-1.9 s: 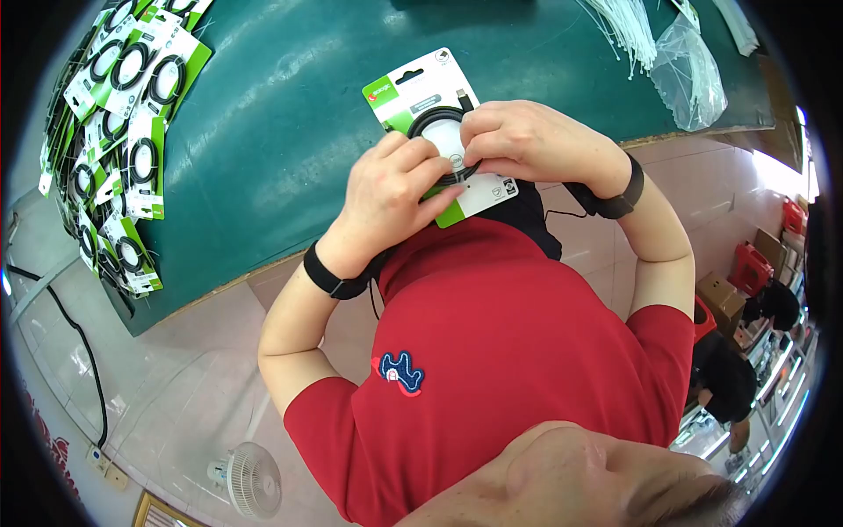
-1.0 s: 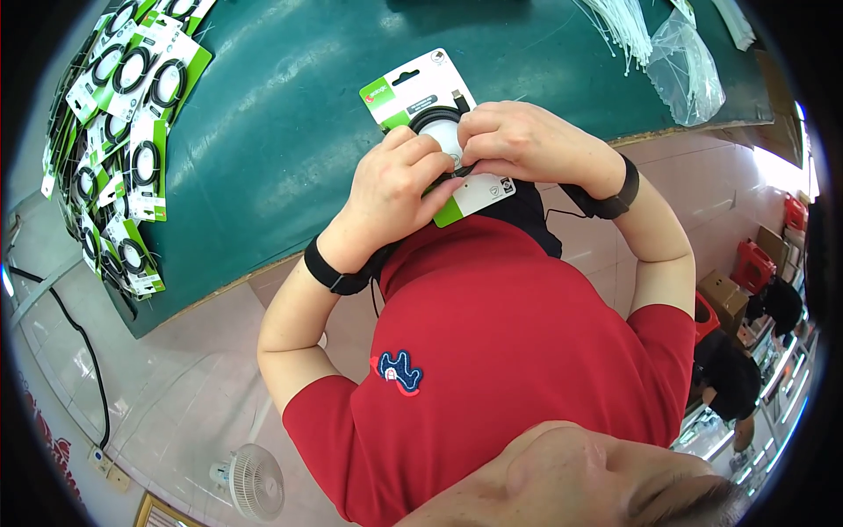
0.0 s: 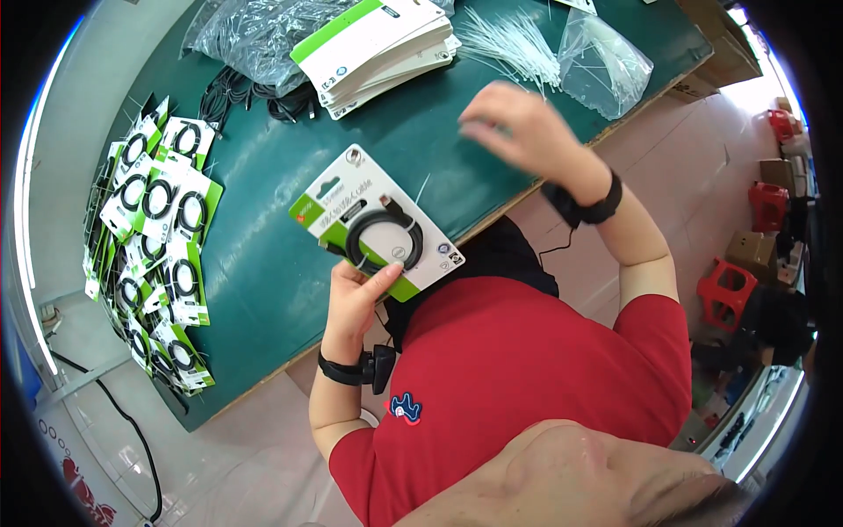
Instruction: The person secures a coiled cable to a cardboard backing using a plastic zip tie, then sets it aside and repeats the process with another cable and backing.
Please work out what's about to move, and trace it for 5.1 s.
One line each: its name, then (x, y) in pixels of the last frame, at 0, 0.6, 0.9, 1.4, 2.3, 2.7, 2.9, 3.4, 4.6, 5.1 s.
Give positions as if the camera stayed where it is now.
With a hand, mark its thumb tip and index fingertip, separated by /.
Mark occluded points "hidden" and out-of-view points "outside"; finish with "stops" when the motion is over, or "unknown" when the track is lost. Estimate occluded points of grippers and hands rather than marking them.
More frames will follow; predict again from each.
green and white card with coiled black cable attached: (377, 221) (467, 300) (471, 286) (444, 297) (452, 323) (451, 318) (450, 315) (451, 316) (457, 313) (372, 202)
white plastic zip tie: hidden (450, 157) (452, 221) (437, 231) (424, 209) (421, 203) (415, 200) (414, 205) (411, 208) hidden
left hand: (397, 271)/(393, 244) (439, 286)/(441, 262) (434, 276)/(439, 250) (442, 288)/(442, 258) (438, 308)/(442, 295) (435, 303)/(442, 290) (443, 301)/(443, 286) (451, 310)/(444, 295) (438, 293)/(437, 270) (396, 249)/(381, 227)
right hand: (470, 133)/(472, 120) (509, 149)/(512, 145) (486, 207)/(483, 205) (432, 224)/(420, 229) (419, 177)/(413, 172) (412, 179)/(408, 178) (409, 193)/(405, 193) (413, 212)/(409, 211) (419, 237)/(419, 230) (414, 198)/(407, 192)

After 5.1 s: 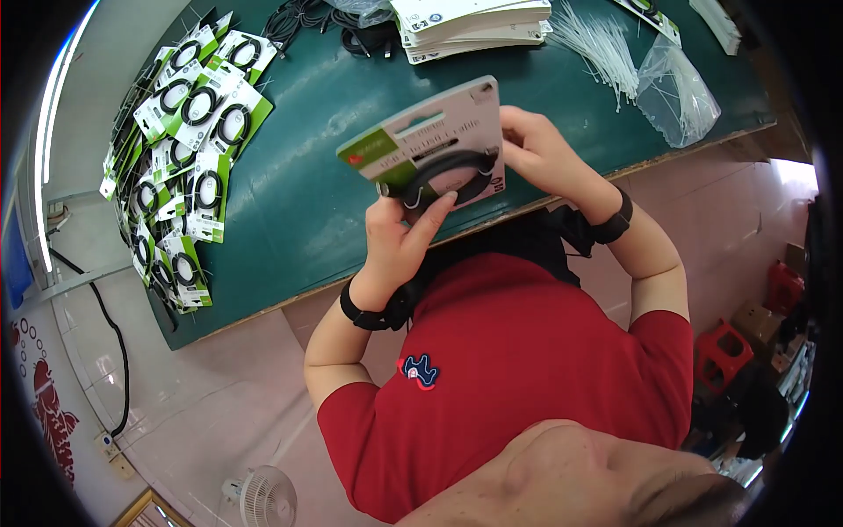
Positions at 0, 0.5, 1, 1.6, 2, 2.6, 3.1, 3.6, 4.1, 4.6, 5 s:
green and white card with coiled black cable attached: (432, 152) (415, 132) (424, 124) (425, 126) (426, 122) (429, 122) (423, 119) (427, 123) (429, 124) (470, 128) (505, 198)
white plastic zip tie: hidden hidden hidden hidden hidden hidden hidden hidden (462, 154) (468, 169) (472, 180)
left hand: (445, 204)/(435, 179) (434, 179)/(422, 157) (448, 182)/(430, 161) (445, 182)/(429, 161) (440, 178)/(429, 160) (444, 176)/(431, 161) (439, 176)/(422, 155) (437, 175)/(425, 159) (431, 166)/(428, 153) (427, 176)/(415, 152) (439, 197)/(438, 180)
right hand: (475, 158)/(468, 151) (460, 169)/(456, 160) (453, 161)/(456, 155) (458, 172)/(459, 163) (461, 172)/(462, 164) (460, 168)/(457, 156) (457, 167)/(452, 155) (458, 170)/(463, 162) (480, 140)/(478, 135) (522, 173)/(508, 170) (500, 163)/(462, 164)

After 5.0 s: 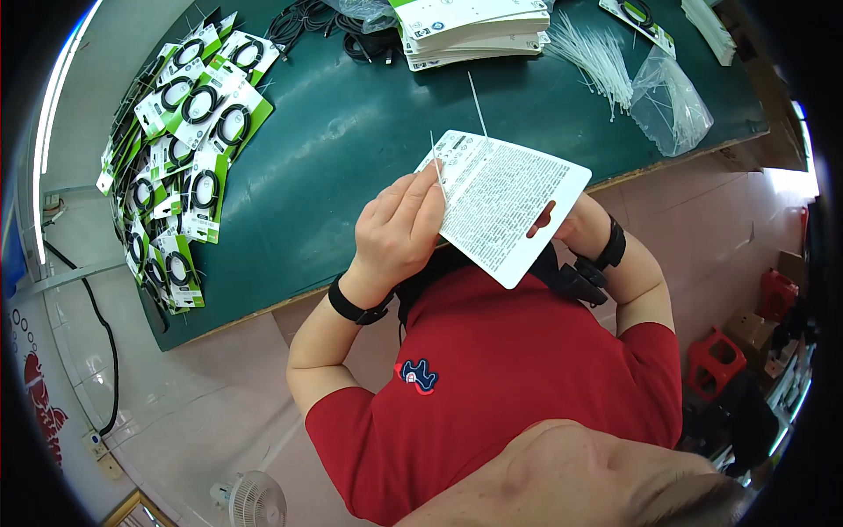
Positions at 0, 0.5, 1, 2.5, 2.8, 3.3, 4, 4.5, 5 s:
green and white card with coiled black cable attached: (501, 204) (432, 131) (424, 144) (425, 148) (422, 143) (423, 142) (445, 149) (445, 157) (425, 151)
white plastic zip tie: (469, 186) (473, 199) (473, 183) (456, 173) (454, 171) (439, 170) (449, 185) (454, 208) (449, 206)
left hand: (436, 202)/(435, 185) (434, 188)/(422, 165) (417, 165)/(425, 158) (412, 157)/(428, 153) (414, 156)/(427, 150) (399, 156)/(420, 151) (406, 166)/(436, 156) (435, 194)/(452, 170) (430, 194)/(431, 165)
right hand: (496, 170)/(459, 170) (475, 203)/(464, 194) (476, 188)/(475, 187) (467, 186)/(468, 179) (466, 184)/(470, 178) (483, 167)/(478, 145) (477, 198)/(470, 171) (484, 198)/(479, 170) (485, 173)/(481, 150)

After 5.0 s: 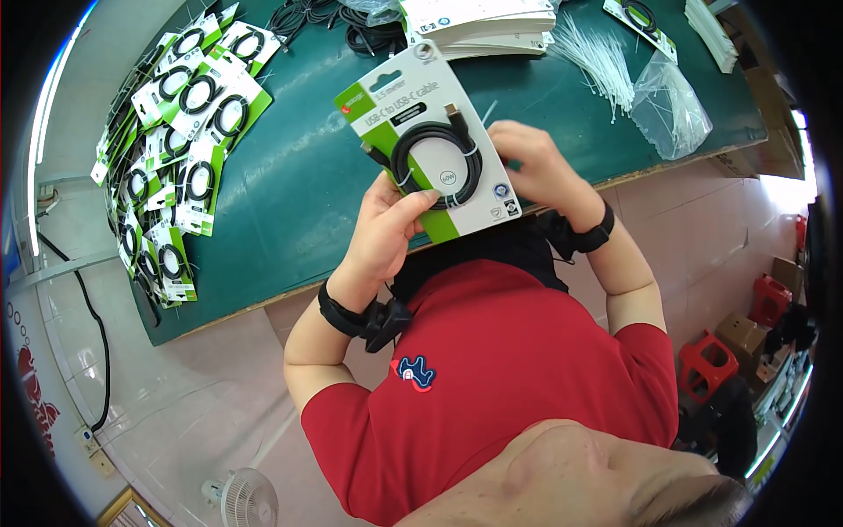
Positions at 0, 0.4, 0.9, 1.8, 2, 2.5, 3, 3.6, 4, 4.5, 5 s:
green and white card with coiled black cable attached: (429, 145) (452, 162) (446, 186) (419, 232) (355, 197) (183, 149) stops
white plastic zip tie: (450, 202) (473, 211) (475, 226) (443, 267) (389, 229) hidden hidden hidden hidden hidden hidden
coiled black USB cable: hidden hidden hidden hidden (290, 17) (290, 17) (290, 17) (320, 60) (319, 112) (367, 191) (430, 156)
left hand: (432, 189)/(433, 160) (444, 185)/(441, 167) (441, 190)/(431, 167) (424, 216)/(419, 185) (347, 185)/(340, 159) (196, 153)/(199, 156) (276, 54)/(279, 34) (315, 90)/(327, 67) (340, 149)/(342, 138) (342, 202)/(363, 224) (413, 184)/(421, 163)
right hand: (487, 170)/(484, 147) (473, 163)/(465, 127) (470, 172)/(451, 151) (440, 211)/(417, 199) (436, 187)/(419, 170) (515, 143)/(514, 135) (515, 151)/(515, 145) (514, 154)/(515, 147) (514, 168)/(515, 160) (466, 188)/(450, 171) (465, 175)/(452, 158)

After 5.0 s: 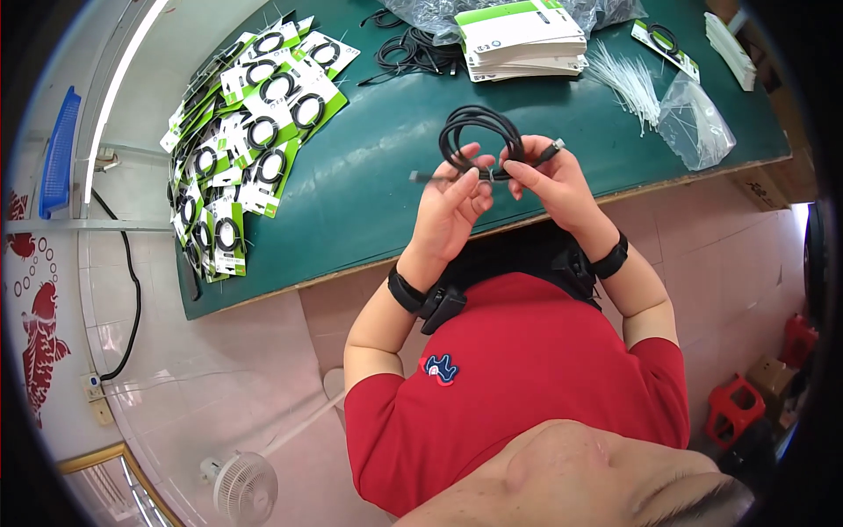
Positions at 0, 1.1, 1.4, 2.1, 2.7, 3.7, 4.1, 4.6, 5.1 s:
coiled black USB cable: (481, 142) (489, 154) (522, 203) (497, 149) (501, 113) (511, 143) (512, 148) (514, 131) (518, 138)
left hand: (466, 174)/(472, 159) (469, 181)/(469, 204) (514, 232)/(488, 224) (483, 160)/(488, 143) (443, 106)/(465, 84) (497, 124)/(499, 106) (498, 123)/(501, 113) (476, 109)/(489, 100) (479, 110)/(501, 106)
right hand: (509, 166)/(499, 152) (531, 168)/(517, 160) (531, 180)/(519, 168) (517, 167)/(502, 135) (519, 109)/(516, 79) (524, 129)/(509, 102) (527, 125)/(512, 110) (533, 113)/(514, 100) (531, 114)/(506, 103)

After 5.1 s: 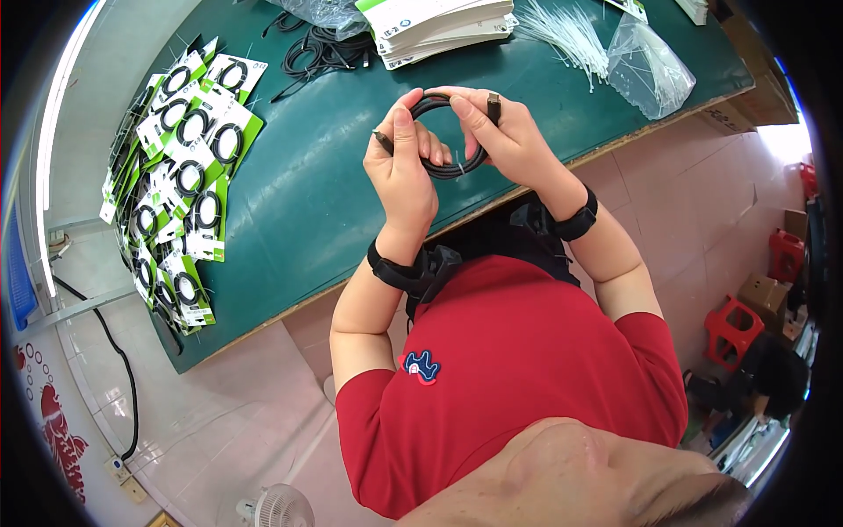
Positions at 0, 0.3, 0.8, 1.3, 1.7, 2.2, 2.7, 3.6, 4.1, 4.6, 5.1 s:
coiled black USB cable: (448, 136) (448, 133) (450, 133) (456, 151) (444, 153) (453, 166) (452, 166) (468, 158) (551, 95) (490, 100) (443, 174)
green and white cardboard backing card: (435, 12) (435, 12) (435, 12) (435, 12) (435, 12) (435, 12) (435, 12) (435, 12) outside (462, 140) (449, 162)
left hand: (398, 107)/(424, 95) (398, 101)/(428, 89) (413, 101)/(439, 85) (425, 118)/(450, 102) (407, 114)/(433, 107) (416, 119)/(442, 123) (411, 119)/(441, 115) (458, 105)/(475, 112) (421, 27)/(435, 2) (432, 188)/(442, 163) (450, 220)/(455, 208)
right hand: (460, 100)/(430, 90) (461, 100)/(434, 82) (464, 93)/(437, 91) (458, 109)/(432, 117) (448, 104)/(434, 132) (447, 122)/(455, 154) (450, 119)/(463, 157) (503, 192)/(499, 187) (556, 128)/(562, 116) (506, 133)/(506, 115) (468, 196)/(459, 188)

